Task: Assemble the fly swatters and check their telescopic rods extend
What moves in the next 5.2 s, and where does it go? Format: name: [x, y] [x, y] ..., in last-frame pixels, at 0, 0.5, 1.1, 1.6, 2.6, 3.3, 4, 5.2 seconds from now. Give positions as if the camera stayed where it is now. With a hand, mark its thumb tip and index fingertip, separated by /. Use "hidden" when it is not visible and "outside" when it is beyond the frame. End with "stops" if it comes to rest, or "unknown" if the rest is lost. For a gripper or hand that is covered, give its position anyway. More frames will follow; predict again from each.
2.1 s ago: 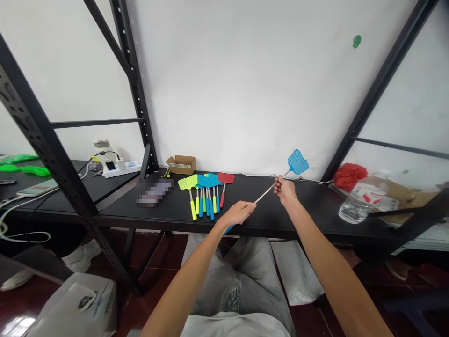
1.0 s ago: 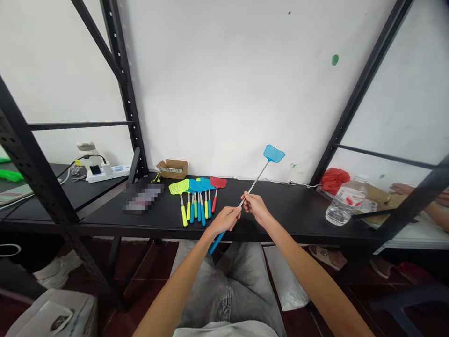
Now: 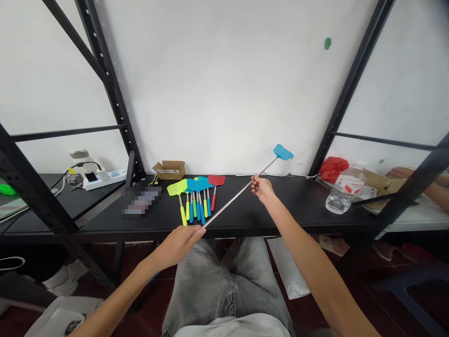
blue telescopic fly swatter: [235, 197] [216, 203] [211, 199] [204, 204] [193, 214] [210, 208] [224, 203] [247, 204]
left hand: [205, 230]/[195, 244] [170, 236]/[166, 238] [165, 222]/[168, 219] [128, 224]/[131, 223] [95, 235]/[88, 259] [140, 222]/[138, 243] [181, 211]/[176, 232] [200, 222]/[192, 244]
right hand: [253, 174]/[253, 178] [258, 174]/[257, 177] [276, 177]/[272, 182] [286, 179]/[277, 183] [303, 183]/[300, 186] [295, 183]/[292, 190] [275, 187]/[272, 197] [288, 182]/[285, 195]

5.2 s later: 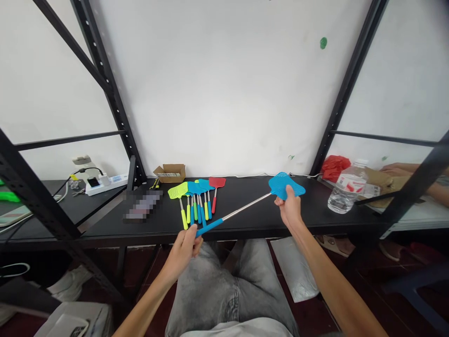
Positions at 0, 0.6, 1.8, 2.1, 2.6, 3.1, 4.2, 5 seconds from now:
blue telescopic fly swatter: [247, 206] [259, 201] [256, 209] [250, 206] [256, 185] [277, 195] stops
red telescopic fly swatter: [215, 193] [215, 193] [215, 193] [215, 193] [215, 193] [211, 191] [234, 195] [231, 208]
left hand: [200, 225]/[192, 247] [215, 226]/[207, 250] [245, 234]/[247, 260] [244, 220]/[244, 241] [239, 219]/[239, 216] [217, 204]/[217, 203] [230, 206]/[234, 198] [236, 200]/[234, 212]
right hand: [288, 183]/[285, 196] [295, 178]/[285, 182] [268, 168]/[263, 170] [254, 179]/[247, 184] [256, 191]/[253, 194] [279, 199]/[280, 198] [243, 185]/[236, 190] [233, 192]/[233, 200]

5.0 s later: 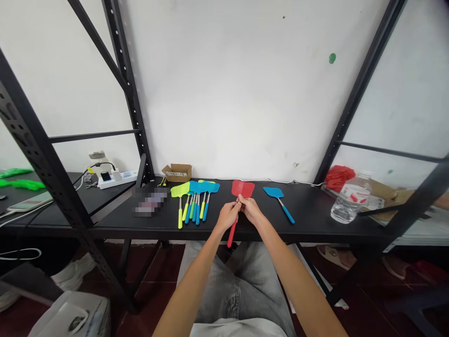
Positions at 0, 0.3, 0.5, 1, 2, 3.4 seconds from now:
red telescopic fly swatter: [236, 210] [238, 210] [239, 213] [235, 220] [238, 220] [233, 226]
left hand: [241, 203]/[239, 214] [241, 205]/[239, 215] [241, 211]/[236, 221] [237, 223]/[234, 232] [242, 218]/[240, 234] [229, 241]/[227, 260]
right hand: [239, 195]/[238, 202] [241, 191]/[241, 199] [246, 189]/[246, 195] [246, 188]/[245, 196] [246, 184]/[245, 190] [244, 185]/[245, 192]

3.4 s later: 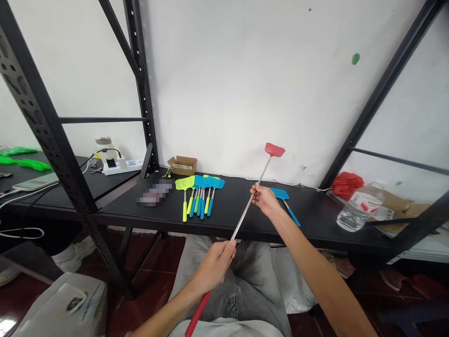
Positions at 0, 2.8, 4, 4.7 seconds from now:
red telescopic fly swatter: [240, 224] [226, 222] [249, 232] [262, 184]
left hand: [236, 238]/[231, 258] [175, 252]/[169, 257] [228, 301]/[225, 315] [249, 223]/[244, 235]
right hand: [252, 183]/[252, 190] [290, 185]/[279, 185] [272, 176]/[256, 183] [281, 140]/[262, 151]

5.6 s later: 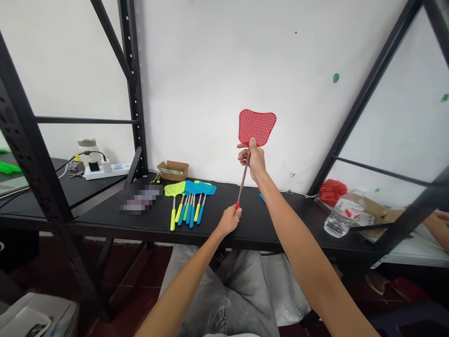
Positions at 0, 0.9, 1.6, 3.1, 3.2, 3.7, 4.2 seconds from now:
red telescopic fly swatter: [245, 172] [249, 171] [249, 172] [267, 196] [270, 199] [266, 207] [276, 208]
right hand: [257, 136]/[239, 148] [262, 135]/[246, 148] [263, 139]/[249, 152] [265, 199]/[263, 204] [270, 203]/[270, 210] [266, 212]/[270, 210] [276, 214]/[276, 209]

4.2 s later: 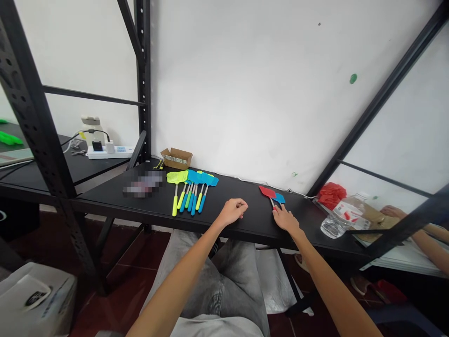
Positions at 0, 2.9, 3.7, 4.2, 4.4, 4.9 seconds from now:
blue telescopic fly swatter: [206, 192] [206, 192] [228, 192] [246, 212] [241, 216] [237, 222]
left hand: [247, 206]/[248, 209] [218, 191]/[214, 186] [224, 205]/[217, 210] [234, 233]/[239, 223] [242, 226]/[238, 228] [245, 220]/[243, 227]
right hand: [275, 210]/[275, 205] [284, 212]/[285, 217] [280, 205]/[278, 204] [254, 201]/[249, 202] [245, 207]/[239, 208] [245, 211]/[242, 216]

